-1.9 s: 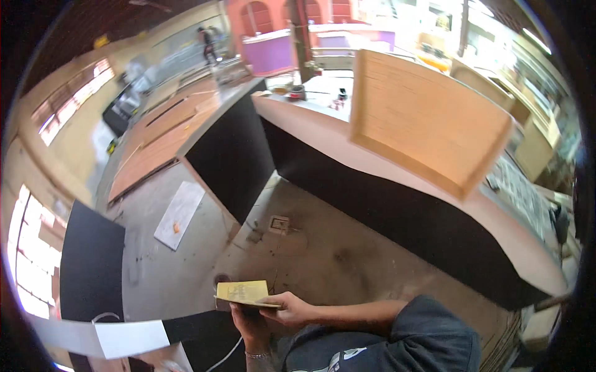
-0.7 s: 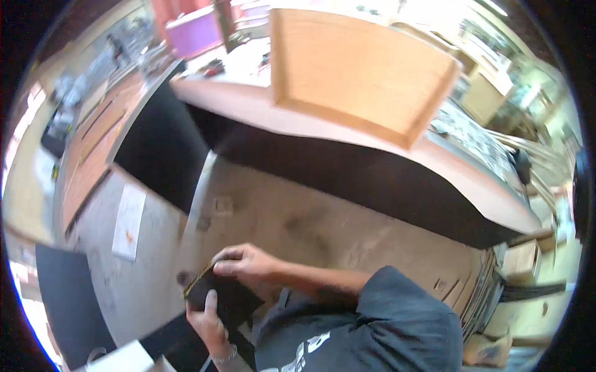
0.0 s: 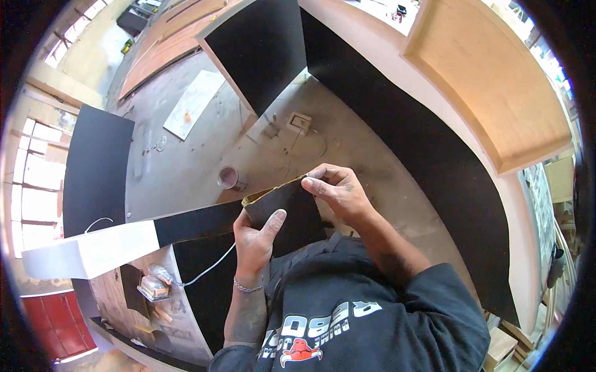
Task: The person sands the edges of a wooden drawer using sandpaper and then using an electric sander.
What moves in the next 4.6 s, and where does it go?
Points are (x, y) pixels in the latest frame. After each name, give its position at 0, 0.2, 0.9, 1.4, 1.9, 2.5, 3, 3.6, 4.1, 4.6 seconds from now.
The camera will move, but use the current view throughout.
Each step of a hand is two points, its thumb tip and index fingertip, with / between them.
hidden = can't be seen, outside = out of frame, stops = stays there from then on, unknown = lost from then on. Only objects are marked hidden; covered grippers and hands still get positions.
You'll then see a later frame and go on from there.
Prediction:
left hand: (282, 209)/(275, 197) (281, 209)/(274, 197) (263, 198)/(259, 188) (248, 190)/(254, 187) (227, 191)/(235, 190) (245, 197)/(253, 191) (251, 210)/(254, 194) (252, 200)/(260, 194) (254, 203)/(255, 194) (257, 204)/(261, 199)
right hand: (304, 180)/(302, 180) (304, 179)/(304, 180) (305, 177)/(306, 179) (299, 178)/(297, 177) (290, 185)/(293, 183) (296, 186)/(302, 185) (298, 187)/(301, 185) (295, 186)/(302, 185) (301, 182)/(311, 182) (306, 186)/(315, 186)

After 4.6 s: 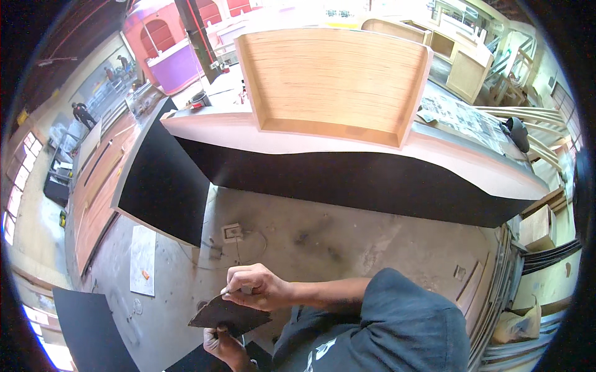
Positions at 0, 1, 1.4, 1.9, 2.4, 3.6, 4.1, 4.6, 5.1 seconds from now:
black sandpaper sheet with yellow backing: (229, 315) (227, 313) (218, 312) (223, 308) (227, 319) (223, 303) (226, 311) (230, 321) (232, 321)
left hand: (220, 322)/(221, 317) (223, 326)/(228, 328) (219, 330)/(224, 333) (227, 325)/(228, 328) (219, 328)/(219, 325) (192, 332)/(190, 327) (207, 320)/(217, 320) (219, 326)/(219, 321) (226, 329)/(225, 325)
right hand: (227, 296)/(232, 293) (231, 297)/(234, 291) (243, 323)/(213, 283) (236, 305)/(230, 300) (238, 315)/(232, 309) (235, 310)/(225, 304) (253, 342)/(237, 336) (232, 322)/(214, 314) (239, 319)/(236, 316)

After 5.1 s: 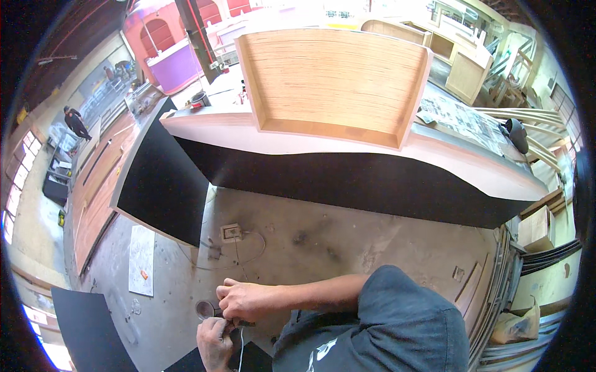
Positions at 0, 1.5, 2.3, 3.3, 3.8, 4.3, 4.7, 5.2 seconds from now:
black sandpaper sheet with yellow backing: (231, 322) (242, 327) (249, 311) (229, 285) (249, 231) (225, 316) (213, 370) outside
black sandpaper half sheet: hidden hidden (227, 341) (211, 324) (197, 358) outside outside outside
left hand: (226, 330)/(224, 325) (231, 328)/(228, 325) (212, 322)/(209, 322) (194, 326)/(201, 328) (182, 366)/(189, 364) outside outside outside
right hand: (238, 320)/(235, 317) (239, 320)/(235, 316) (233, 299)/(234, 297) (231, 269)/(236, 274) (255, 227)/(254, 231) (222, 307)/(222, 304) (204, 363)/(202, 359) outside

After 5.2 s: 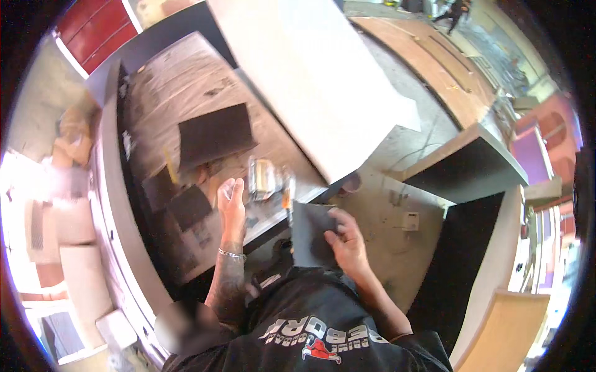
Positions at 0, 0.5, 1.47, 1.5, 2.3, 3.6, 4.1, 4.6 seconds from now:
black sandpaper sheet with yellow backing: (314, 234) (295, 215) (249, 165) (251, 165) (258, 160) (231, 161) (234, 152) (234, 149)
orange and grey electric palm sander: (268, 180) (268, 180) (280, 186) (282, 188) hidden (253, 200) (258, 200) (258, 199)
left hand: (236, 179)/(232, 176) (253, 164)/(246, 159) (249, 180)/(251, 176) (248, 180)/(249, 175) (234, 171)/(231, 165) (222, 173)/(209, 161) (223, 175)/(218, 171) (225, 173)/(221, 169)
right hand: (329, 233)/(331, 215) (313, 237)/(303, 215) (260, 192)/(261, 168) (262, 190)/(262, 167) (257, 184)/(265, 163) (247, 165)/(243, 157) (257, 170)/(259, 155) (263, 166)/(262, 155)

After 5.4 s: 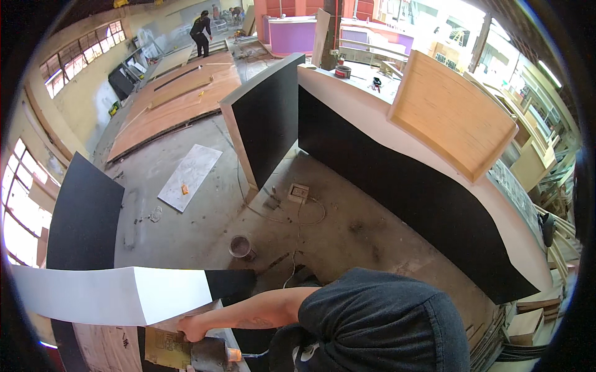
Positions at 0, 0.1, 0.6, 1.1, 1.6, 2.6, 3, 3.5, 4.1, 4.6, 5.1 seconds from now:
left hand: (186, 363)/(181, 358) (187, 366)/(183, 360) (191, 369)/(190, 365) outside/(194, 371) outside/(192, 371) outside/(200, 370) outside/(202, 367) outside/(203, 367) outside/(203, 368) outside/(203, 371) (209, 367)/(203, 370)
right hand: (187, 339)/(185, 333) (188, 340)/(185, 334) (192, 337)/(186, 336) (196, 335)/(190, 338) (195, 333)/(187, 339) (199, 333)/(197, 332) (198, 334)/(200, 336) (198, 334)/(200, 336) (199, 334)/(202, 335) (202, 341)/(201, 338) (211, 351)/(197, 336)

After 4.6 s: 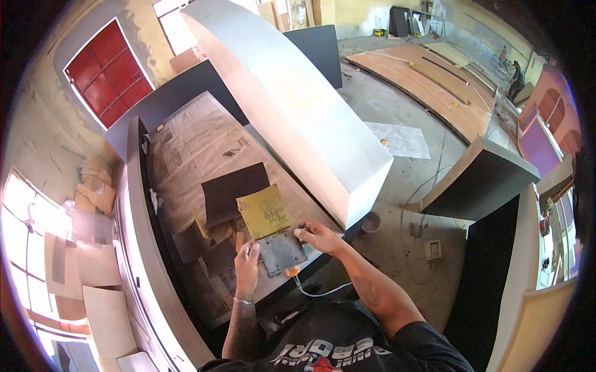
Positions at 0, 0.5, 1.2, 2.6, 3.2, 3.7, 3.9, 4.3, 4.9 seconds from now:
black sandpaper sheet with yellow backing: (264, 212) (267, 212) (255, 213) (308, 256) (418, 305) (492, 324) (505, 312) (537, 270) (542, 257)
orange and grey electric palm sander: (281, 252) (283, 252) (274, 250) hidden (403, 291) (512, 281) (527, 276) (550, 254) (550, 254)
left hand: (255, 244)/(256, 241) (269, 246)/(258, 240) (278, 259)/(257, 241) (307, 241)/(301, 223) (418, 308)/(447, 281) (512, 299)/(533, 265) (529, 297)/(546, 259) (550, 262)/(561, 242) (548, 256)/(554, 248)
right hand: (295, 232)/(293, 229) (289, 244)/(296, 225) (279, 240)/(284, 225) (307, 289)/(304, 258) (389, 299)/(391, 275) (476, 306)/(480, 292) (495, 293)/(499, 284) (536, 261)/(539, 267) (543, 253)/(546, 265)

